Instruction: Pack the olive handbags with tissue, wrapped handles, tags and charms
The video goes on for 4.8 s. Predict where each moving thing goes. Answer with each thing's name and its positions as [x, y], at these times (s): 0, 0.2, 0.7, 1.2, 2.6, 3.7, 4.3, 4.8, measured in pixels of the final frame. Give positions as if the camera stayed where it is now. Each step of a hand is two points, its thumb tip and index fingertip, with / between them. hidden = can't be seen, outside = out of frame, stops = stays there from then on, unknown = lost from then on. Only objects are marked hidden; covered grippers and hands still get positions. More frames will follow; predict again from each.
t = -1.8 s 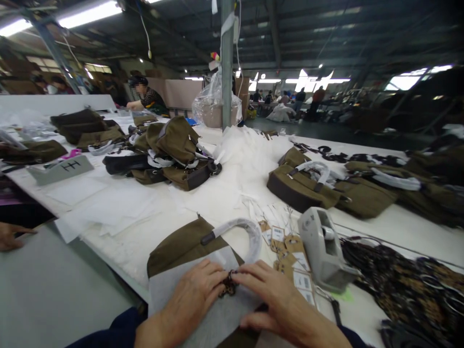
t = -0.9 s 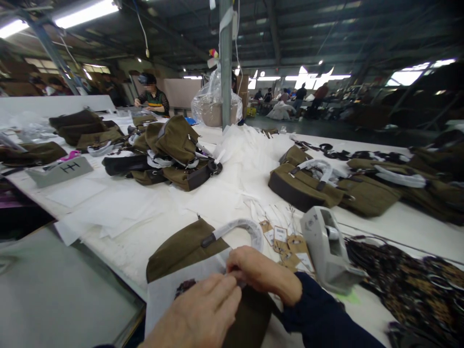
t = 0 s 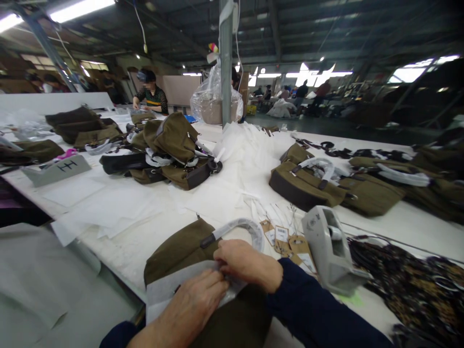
white tissue sheet: [185, 289] [185, 292] [187, 294] [194, 296] [195, 296] [200, 278] [203, 277] [204, 277]
piece of clear tape: hidden hidden hidden hidden hidden hidden [355, 268] [371, 276]
left hand: [223, 291]/[232, 293] [220, 291]/[229, 294] [214, 285]/[226, 274] [224, 280]/[225, 291] [229, 300]/[239, 291] [223, 288]/[234, 285] [218, 288]/[234, 287] unknown
right hand: [222, 266]/[223, 266] [226, 270]/[227, 277] [228, 278]/[229, 284] [247, 298]/[238, 289] [253, 305]/[237, 285] [364, 265]/[358, 270] [361, 264]/[355, 272] [381, 273]/[377, 281]

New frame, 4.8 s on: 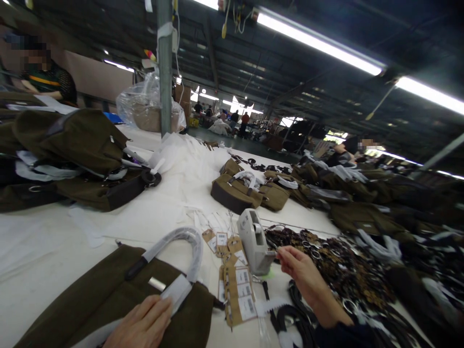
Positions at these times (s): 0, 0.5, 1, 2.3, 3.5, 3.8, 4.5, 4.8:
white tissue sheet: [134, 319] [137, 317] [124, 328] outside [108, 340] [108, 343] [110, 342] [112, 334]
piece of clear tape: [275, 252] [272, 267] [269, 269] [173, 302] hidden hidden hidden hidden
right hand: [278, 248]/[278, 254] [276, 266]/[278, 275] [273, 270]/[276, 278] [172, 304]/[180, 300] [174, 298]/[170, 297] [178, 301]/[169, 294] [144, 317]/[146, 310] [144, 311]/[150, 310]

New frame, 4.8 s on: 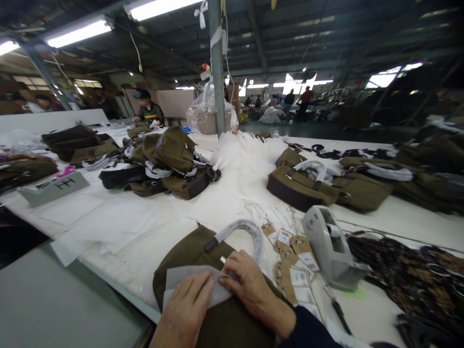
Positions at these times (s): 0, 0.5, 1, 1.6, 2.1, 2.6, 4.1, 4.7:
white tissue sheet: [202, 288] [205, 292] [208, 299] [206, 303] [206, 310] [205, 315] hidden [206, 331]
piece of clear tape: hidden hidden hidden hidden hidden hidden [355, 280] [213, 333]
left hand: [204, 300]/[215, 284] [208, 293]/[212, 298] [199, 291]/[206, 271] [180, 308]/[188, 317] [186, 335]/outside [192, 326]/[196, 313] unknown
right hand: [220, 281]/[224, 282] [219, 282]/[222, 283] [218, 292]/[221, 288] [219, 290]/[222, 289] [220, 301]/[225, 303] [225, 314]/[230, 315] [361, 284]/[363, 293] [211, 334]/outside

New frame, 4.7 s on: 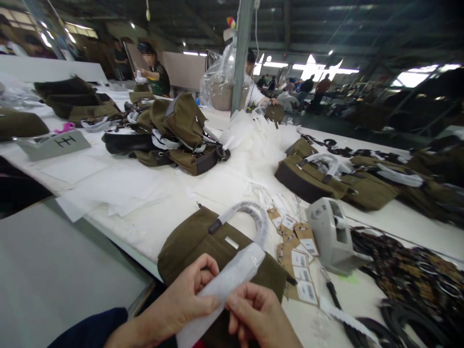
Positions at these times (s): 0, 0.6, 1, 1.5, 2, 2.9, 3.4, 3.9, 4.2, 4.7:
olive handbag with wrapped handles: [216, 275] [216, 275] [216, 275] [216, 275] [221, 268] [230, 256] [232, 252] [231, 253] [230, 253] [224, 253]
white tissue sheet: [221, 292] [218, 294] [219, 290] [220, 283] [236, 257] stops
piece of clear tape: [227, 295] [221, 291] [219, 282] [222, 280] hidden hidden hidden hidden hidden hidden
left hand: [222, 302]/[214, 281] [220, 295]/[214, 279] [220, 289]/[213, 277] [207, 284]/[206, 269] [186, 236]/[182, 228] [183, 230]/[181, 227] [205, 243]/[208, 233] unknown
right hand: [229, 295]/[233, 313] [238, 299]/[245, 309] [231, 298]/[219, 284] [243, 302]/[231, 284] unknown

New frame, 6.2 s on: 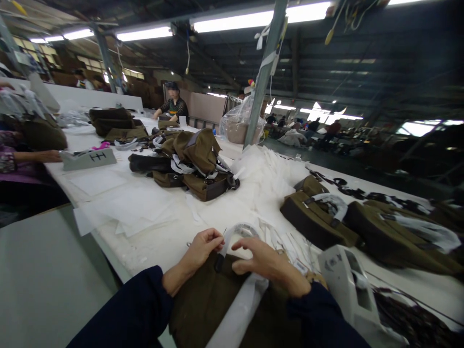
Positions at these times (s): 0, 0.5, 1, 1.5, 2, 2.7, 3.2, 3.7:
brown barcode hang tag with string: hidden [236, 269] [216, 292] [221, 292] [225, 296] [217, 282] stops
left hand: [224, 240]/[223, 243] [224, 238]/[222, 241] [227, 250]/[226, 252] [231, 267]/[231, 268] [231, 278]/[233, 286] [225, 258]/[224, 261] [224, 258]/[224, 262] [222, 263]/[223, 268]
right hand: [234, 264]/[233, 251] [227, 255]/[225, 264] [230, 246]/[227, 244] [233, 246]/[233, 251] [234, 248]/[235, 252] [230, 259]/[229, 263] [229, 262]/[229, 267] [229, 267]/[227, 271]

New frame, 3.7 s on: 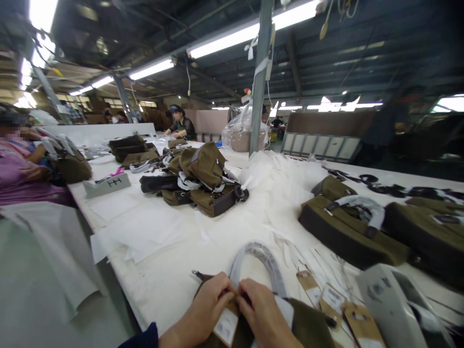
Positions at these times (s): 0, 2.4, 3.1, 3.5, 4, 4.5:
olive handbag with wrapped handles: [254, 324] [254, 324] [254, 324] [254, 324] [253, 344] outside
brown barcode hang tag with string: [227, 323] hidden [234, 311] [233, 327] stops

